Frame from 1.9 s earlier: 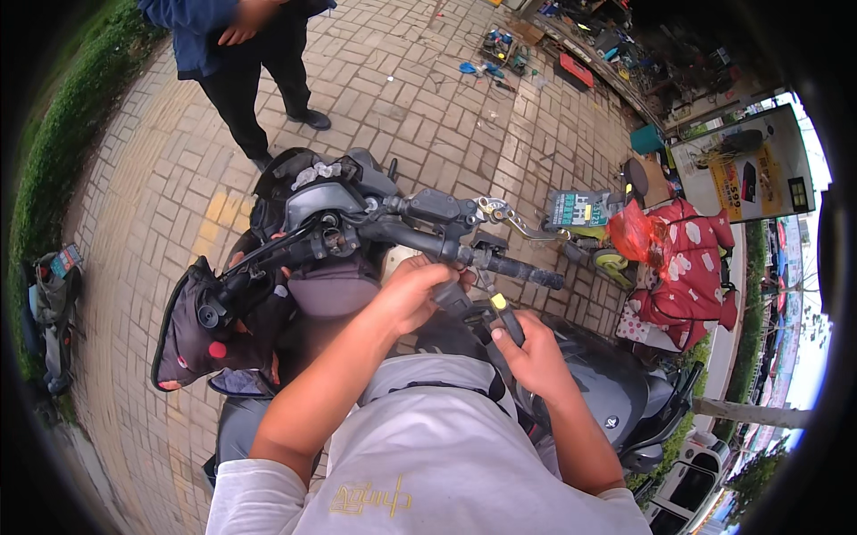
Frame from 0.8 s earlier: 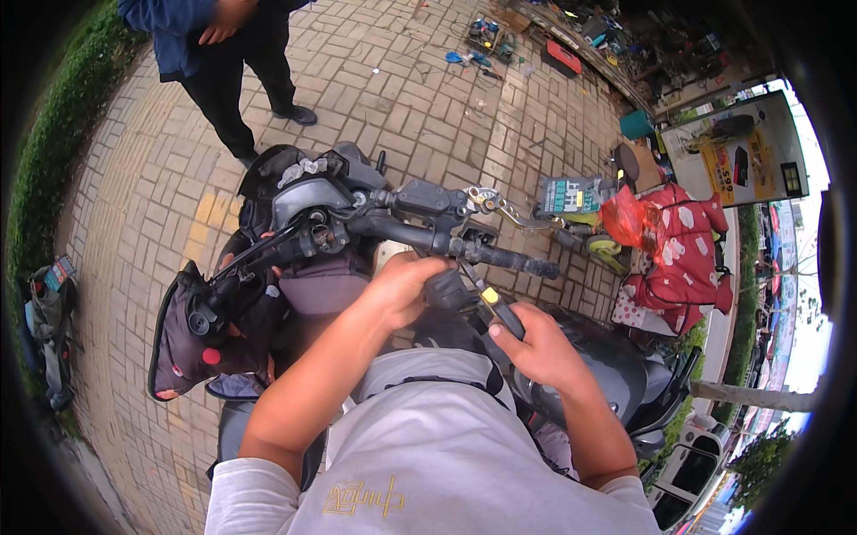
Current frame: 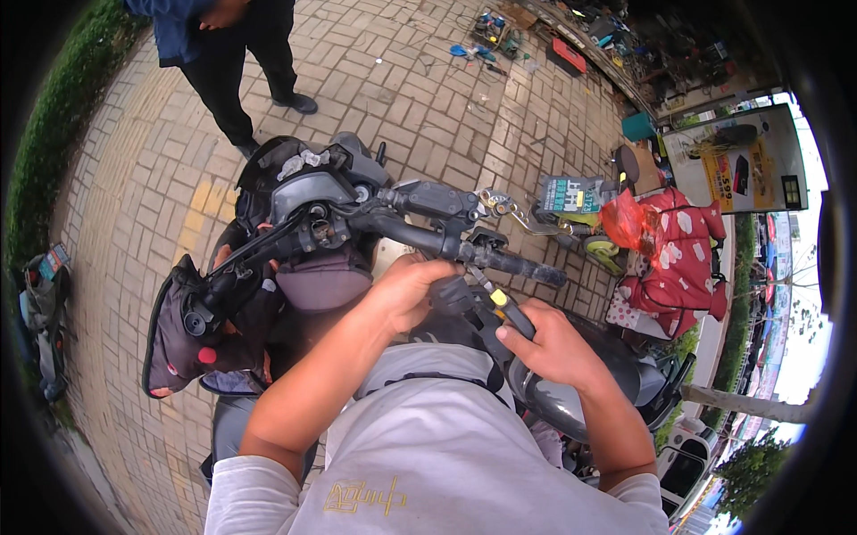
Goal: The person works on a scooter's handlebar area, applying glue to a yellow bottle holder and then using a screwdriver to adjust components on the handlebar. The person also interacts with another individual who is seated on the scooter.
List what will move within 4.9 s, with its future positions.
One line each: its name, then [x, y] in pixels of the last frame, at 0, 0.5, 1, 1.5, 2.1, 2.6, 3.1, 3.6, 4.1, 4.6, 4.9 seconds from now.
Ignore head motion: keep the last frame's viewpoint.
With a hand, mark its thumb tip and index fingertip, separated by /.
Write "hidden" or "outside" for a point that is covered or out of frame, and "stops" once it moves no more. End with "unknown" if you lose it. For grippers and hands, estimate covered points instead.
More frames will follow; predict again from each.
yellow and black pliers: [502, 302] [503, 300] [501, 300] [498, 309] [475, 285] [482, 282] [489, 232] [493, 226] [479, 210] [455, 215] [445, 215]
black switch housing with cable: [451, 294] [453, 293] [451, 293] [439, 294] [440, 299] [445, 283] [428, 288] [440, 276] [438, 277] [450, 276] [448, 281]
left hand: [460, 265]/[464, 261] [462, 264]/[465, 258] [457, 265]/[467, 259] [448, 266]/[453, 262] [437, 273]/[444, 267] [439, 255]/[443, 245] [399, 248]/[424, 245] [414, 251]/[430, 243] [448, 255]/[424, 251] [469, 246]/[425, 256] [467, 257]/[423, 266]
right hand: [503, 334]/[514, 330] [504, 331]/[513, 326] [493, 323]/[510, 335] [490, 330]/[502, 334] [498, 269]/[477, 251] [490, 268]/[464, 245] [485, 266]/[460, 249] [480, 280]/[452, 237] [487, 275]/[446, 250] [493, 268]/[452, 268] [482, 263]/[459, 268]

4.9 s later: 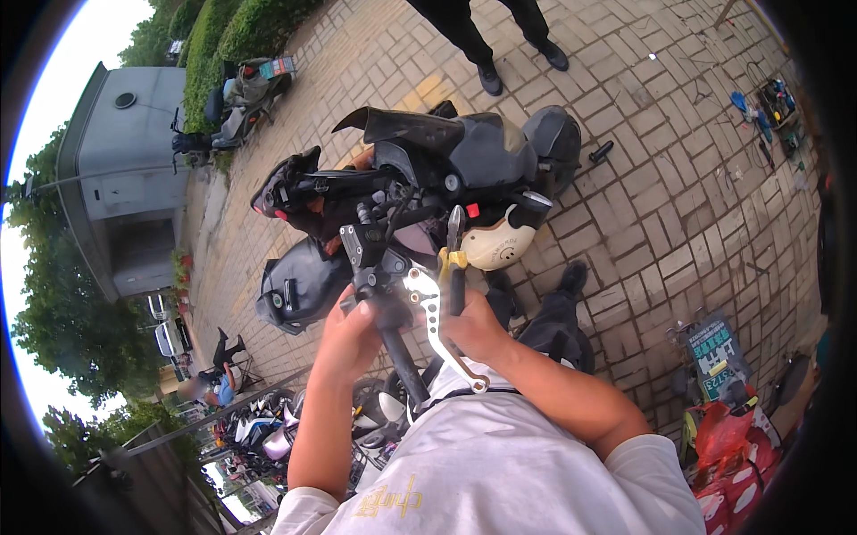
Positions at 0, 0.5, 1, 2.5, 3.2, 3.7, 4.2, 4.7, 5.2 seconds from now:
yellow and black pliers: [455, 259] [489, 268] [536, 323] [440, 293] [434, 280] [425, 283] [428, 278] [423, 278] [417, 273]
black switch housing with cable: [356, 302] [355, 285] [399, 247] [405, 284] [395, 285] [394, 278] stops
left hand: [366, 302]/[383, 279] [333, 292]/[360, 266] [374, 238]/[419, 230] [408, 286]/[414, 282] [402, 286]/[402, 283] [401, 290]/[402, 260] [399, 293]/[401, 259] [396, 288]/[408, 260] [403, 284]/[402, 270]
right hand: [427, 321]/[417, 307] [460, 320]/[463, 312] [511, 344]/[522, 335] [420, 291]/[434, 278] [413, 286]/[423, 278] [402, 290]/[413, 280] [413, 272]/[422, 270] [412, 276]/[416, 265] [407, 271]/[412, 271]

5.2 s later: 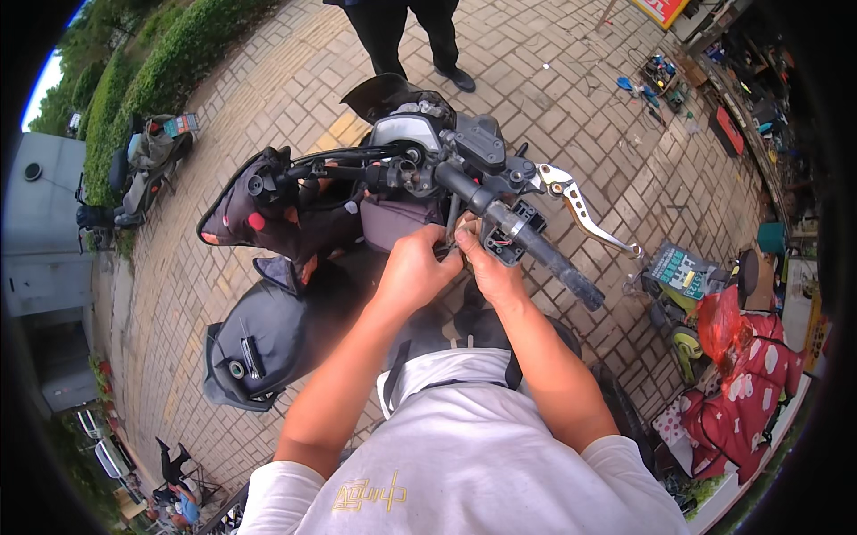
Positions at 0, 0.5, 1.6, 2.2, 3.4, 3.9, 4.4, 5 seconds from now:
yellow and black pliers: [469, 234] [473, 239] [486, 268] [485, 267] [490, 269] [489, 280] [490, 274] [490, 271]
left hand: [457, 251]/[443, 243] [454, 248]/[442, 247] [458, 252]/[451, 240] [457, 251]/[455, 239] [452, 248]/[451, 245] [462, 249]/[459, 242] stops
right hand: [457, 234]/[460, 236] [460, 226]/[464, 220] [490, 290]/[495, 270] [496, 289]/[498, 266] [498, 294]/[480, 285] [495, 306]/[499, 283] [498, 301]/[503, 278] [504, 295]/[505, 271]

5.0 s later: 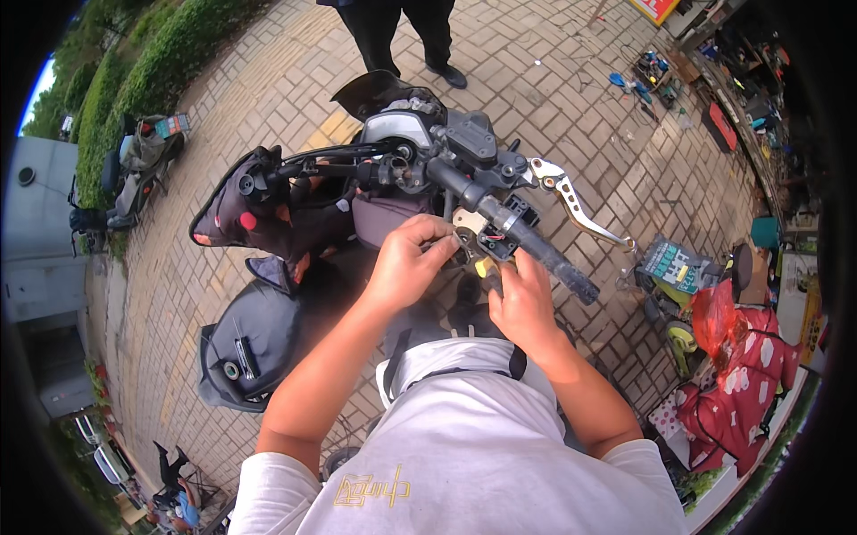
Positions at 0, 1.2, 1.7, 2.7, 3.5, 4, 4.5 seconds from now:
right hand: [497, 291]/[499, 267] [500, 294]/[494, 268] [505, 285]/[504, 260] [493, 291]/[474, 277] [495, 280]/[498, 258] [501, 267]/[495, 240] [509, 262]/[500, 241]

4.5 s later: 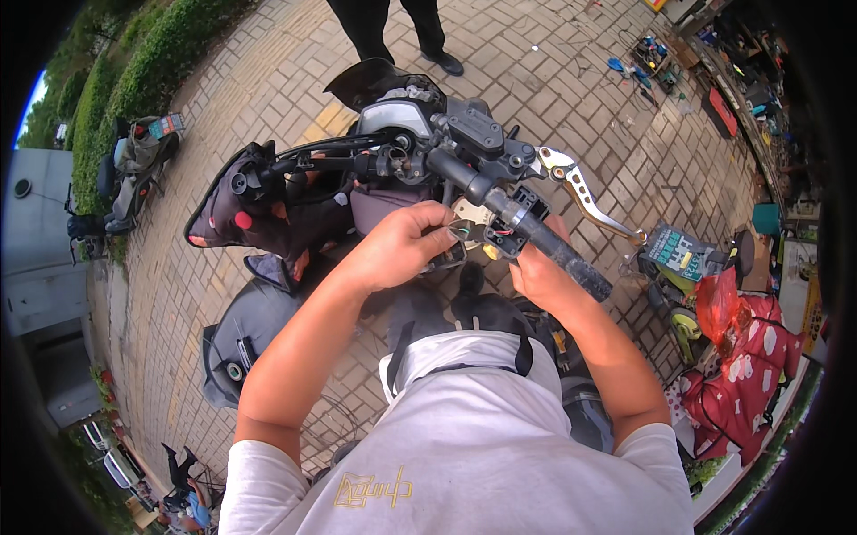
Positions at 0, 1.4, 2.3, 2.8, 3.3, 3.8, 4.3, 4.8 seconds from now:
yellow and black pliers: [491, 249] [418, 306] [261, 322] stops
black electrical tape roll: [234, 372] [234, 372] [234, 372] [224, 377] [347, 363] [443, 346] [473, 355] [491, 321]
left hand: [454, 238]/[456, 238] [372, 336]/[365, 323] [237, 366]/[222, 363] [234, 394]/[210, 368] [322, 358]/[331, 328] [444, 314]/[451, 317] [478, 321]/[480, 312] [484, 299]/[485, 302]
right hand: [514, 254]/[504, 232] [438, 323]/[437, 317] [276, 346]/[273, 325] [192, 342]/[197, 322] [342, 357]/[344, 347] [465, 321]/[467, 315] [487, 325]/[492, 322] [495, 308]/[500, 301]

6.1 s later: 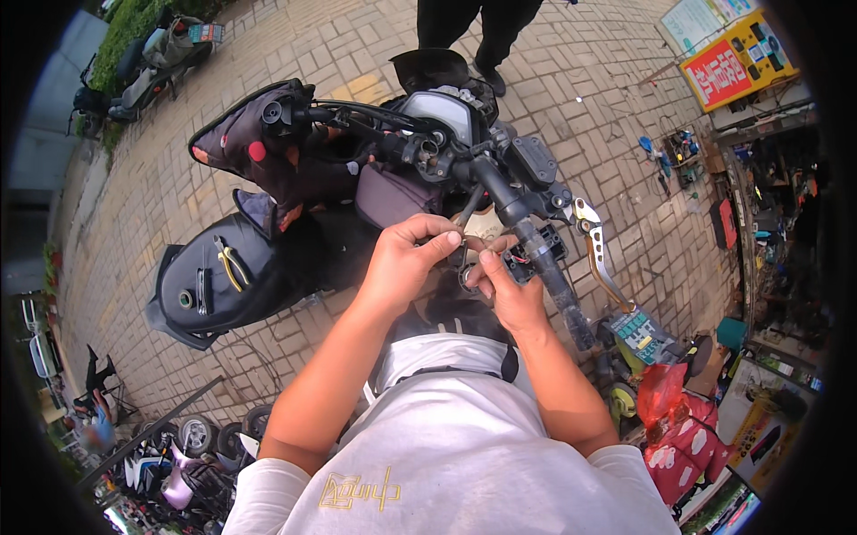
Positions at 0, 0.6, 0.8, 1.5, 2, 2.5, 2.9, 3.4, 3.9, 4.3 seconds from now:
black electrical tape roll: [470, 277] [464, 282] [469, 281] [463, 274] [463, 277] [463, 280] [461, 280] [457, 277] [457, 291] hidden
left hand: [458, 238]/[459, 238] [459, 235]/[452, 235] [456, 231]/[448, 233] [447, 249]/[475, 223] [451, 249]/[464, 233] [452, 247]/[463, 231] [451, 247]/[461, 234] [447, 250]/[452, 239] [452, 257]/[458, 247] [453, 261]/[459, 250]
right hand: [481, 254]/[486, 254] [477, 254]/[481, 255] [477, 254]/[480, 256] [467, 245]/[471, 241] [464, 249]/[470, 250] [464, 249]/[467, 252] [463, 252]/[463, 258] [465, 245]/[456, 242] [469, 259]/[471, 247] [470, 258]/[471, 252]

